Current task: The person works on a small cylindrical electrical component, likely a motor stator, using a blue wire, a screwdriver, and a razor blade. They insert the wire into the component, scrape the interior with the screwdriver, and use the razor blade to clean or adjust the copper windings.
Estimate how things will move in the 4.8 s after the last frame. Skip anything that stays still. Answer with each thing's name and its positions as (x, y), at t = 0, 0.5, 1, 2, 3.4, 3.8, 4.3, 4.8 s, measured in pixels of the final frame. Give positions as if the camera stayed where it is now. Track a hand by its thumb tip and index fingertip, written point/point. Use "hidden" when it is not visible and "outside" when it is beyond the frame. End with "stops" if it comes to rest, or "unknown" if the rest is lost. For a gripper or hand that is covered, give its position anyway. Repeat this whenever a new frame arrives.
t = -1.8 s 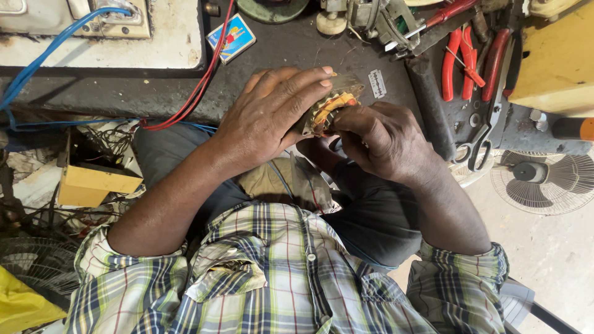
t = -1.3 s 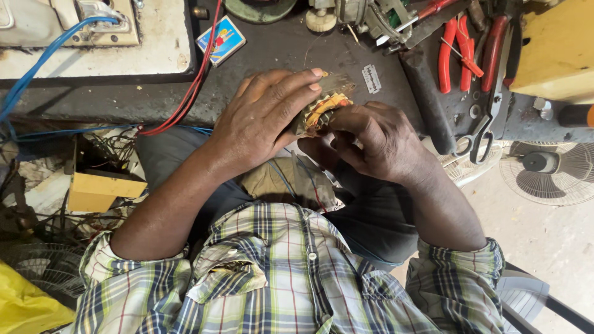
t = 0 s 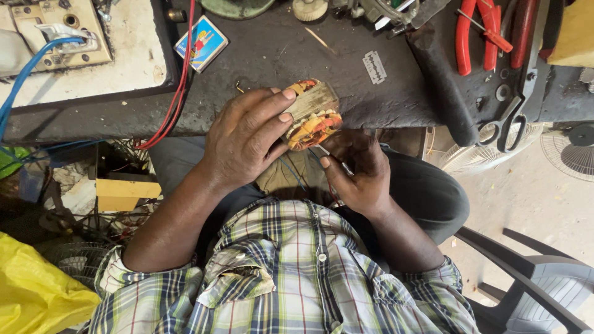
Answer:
left hand: (295, 147)/(288, 118) (294, 147)/(288, 121) (293, 146)/(287, 120) (296, 147)/(287, 120) (295, 150)/(290, 113) (289, 136)/(286, 104) (289, 137)/(284, 107) (289, 148)/(288, 115)
right hand: (326, 162)/(337, 139) (321, 156)/(332, 135) (312, 151)/(318, 139) (314, 153)/(326, 149) (322, 152)/(329, 141) (366, 148)/(376, 142) (414, 106)/(428, 95) (492, 44)/(493, 27)

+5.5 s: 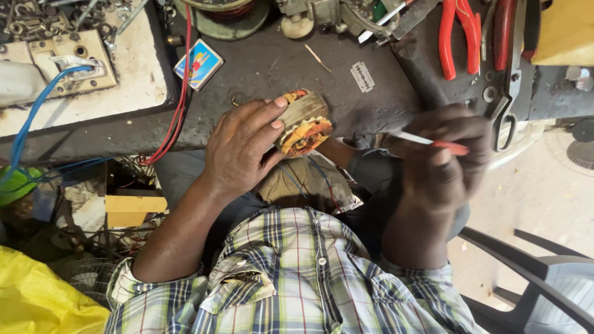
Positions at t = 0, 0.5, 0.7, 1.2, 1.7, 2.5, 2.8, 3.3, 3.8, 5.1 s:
small motor stator with orange windings: (303, 122) (303, 125) (304, 126) (304, 125) (303, 126) (303, 122) (303, 123) (296, 108) (297, 111) (299, 122)
small red-handled screwdriver: (434, 143) (391, 174) (369, 175) (357, 164) (353, 167) (348, 167) (348, 168) (348, 175) (319, 175) (329, 179)
left hand: (289, 155)/(278, 125) (289, 152)/(280, 131) (289, 153)/(282, 130) (290, 156)/(283, 129) (291, 155)/(280, 130) (293, 157)/(280, 120) (296, 158)/(279, 121) (299, 149)/(264, 94) (300, 151)/(268, 100) (289, 160)/(274, 125)
right hand: (437, 152)/(442, 135) (371, 177)/(390, 164) (354, 174)/(364, 163) (347, 164)/(362, 159) (342, 166)/(357, 159) (338, 170)/(355, 160) (338, 170)/(355, 160) (337, 158)/(335, 149) (312, 154)/(307, 142) (321, 159)/(311, 151)

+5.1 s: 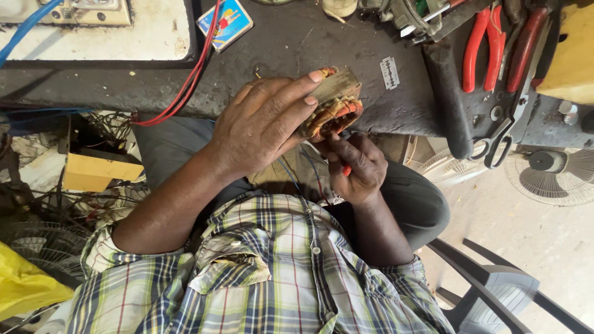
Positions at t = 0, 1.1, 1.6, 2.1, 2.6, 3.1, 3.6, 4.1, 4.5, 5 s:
small red-handled screwdriver: (345, 168) (357, 150) (359, 157) (429, 151) (396, 149) (384, 151) (376, 152) (371, 153) stops
left hand: (307, 142)/(312, 101) (305, 143)/(314, 102) (303, 142)/(316, 102) (310, 141)/(315, 100) (307, 143)/(315, 108) (309, 144)/(317, 109) (309, 143)/(319, 110) stops
right hand: (337, 146)/(333, 136) (335, 134)/(339, 121) (333, 141)/(343, 138) (438, 146)/(417, 135) (380, 148)/(387, 142) (374, 152)/(389, 139) (362, 149)/(377, 141) (358, 152)/(373, 144) stops

